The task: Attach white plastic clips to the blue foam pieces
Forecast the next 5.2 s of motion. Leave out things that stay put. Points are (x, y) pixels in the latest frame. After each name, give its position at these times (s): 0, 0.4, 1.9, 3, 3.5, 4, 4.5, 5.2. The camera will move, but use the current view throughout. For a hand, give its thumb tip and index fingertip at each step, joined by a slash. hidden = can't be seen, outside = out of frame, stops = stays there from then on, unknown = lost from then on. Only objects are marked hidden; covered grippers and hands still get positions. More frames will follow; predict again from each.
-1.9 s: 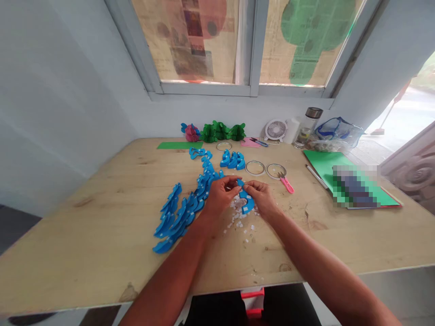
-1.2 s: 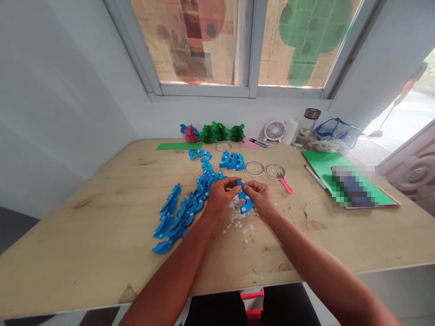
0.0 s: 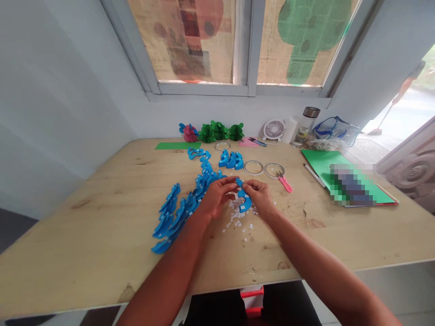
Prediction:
curved blue foam piece: (243, 196) (243, 195) (239, 184) (242, 182) stops
left hand: (238, 185)/(239, 179) (242, 187)/(240, 187) (239, 183)/(237, 182) (238, 187)/(239, 188) stops

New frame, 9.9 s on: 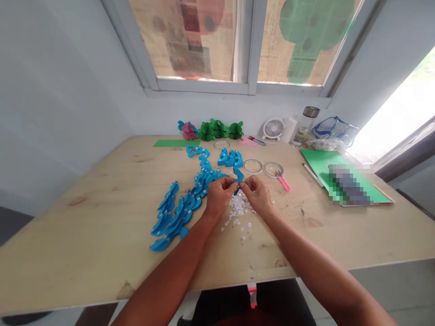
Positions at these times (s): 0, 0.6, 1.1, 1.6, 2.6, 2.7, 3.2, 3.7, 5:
left hand: (239, 184)/(238, 184) (238, 185)/(239, 185) (239, 184)/(238, 185) (233, 180)/(228, 182) (239, 184)/(238, 185) (238, 184)/(238, 185) (238, 182)/(239, 183) (240, 184)/(239, 180) (236, 185)/(239, 186)

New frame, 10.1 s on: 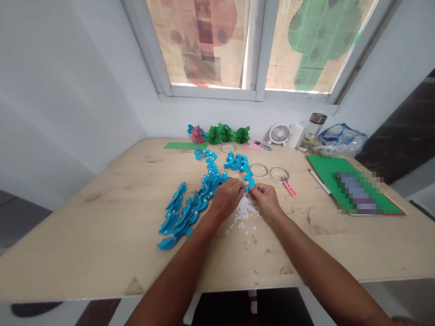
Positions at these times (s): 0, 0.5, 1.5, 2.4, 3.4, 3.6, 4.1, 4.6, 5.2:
curved blue foam piece: (249, 178) (250, 178) (242, 184) (246, 186) (248, 186) stops
left hand: (241, 188)/(243, 192) (234, 190)/(238, 191) (239, 183)/(238, 187) (243, 186)/(240, 190) (244, 187)/(243, 190) (245, 187)/(243, 191) (225, 176)/(227, 177) (183, 191)/(174, 197) (197, 186)/(195, 191)
right hand: (248, 188)/(250, 195) (250, 186)/(249, 194) (248, 186)/(246, 193) (248, 186)/(247, 194) (252, 184)/(249, 189) stops

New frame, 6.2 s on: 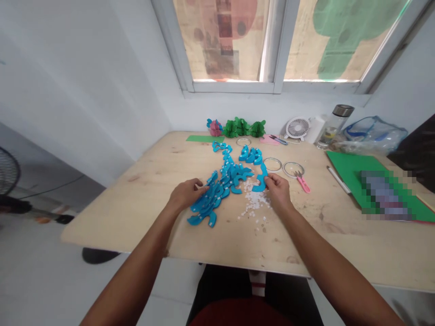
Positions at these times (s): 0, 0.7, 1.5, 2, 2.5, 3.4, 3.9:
blue foam piece with white dots: hidden hidden (209, 170) (231, 165) (229, 171) (243, 178) (253, 181)
pile of blue foam pieces: (206, 198) (209, 198) (219, 199) stops
left hand: (207, 188)/(202, 189) (203, 185)/(203, 186) (198, 172)/(201, 172) (223, 176)/(227, 174) (223, 176)/(225, 175) (238, 176)/(238, 171) (248, 192)/(254, 185)
right hand: (265, 178)/(261, 182) (264, 178)/(260, 180) (264, 179)/(260, 181) (264, 179)/(260, 182) (264, 179)/(260, 181) (266, 176)/(262, 177) (268, 174)/(264, 173)

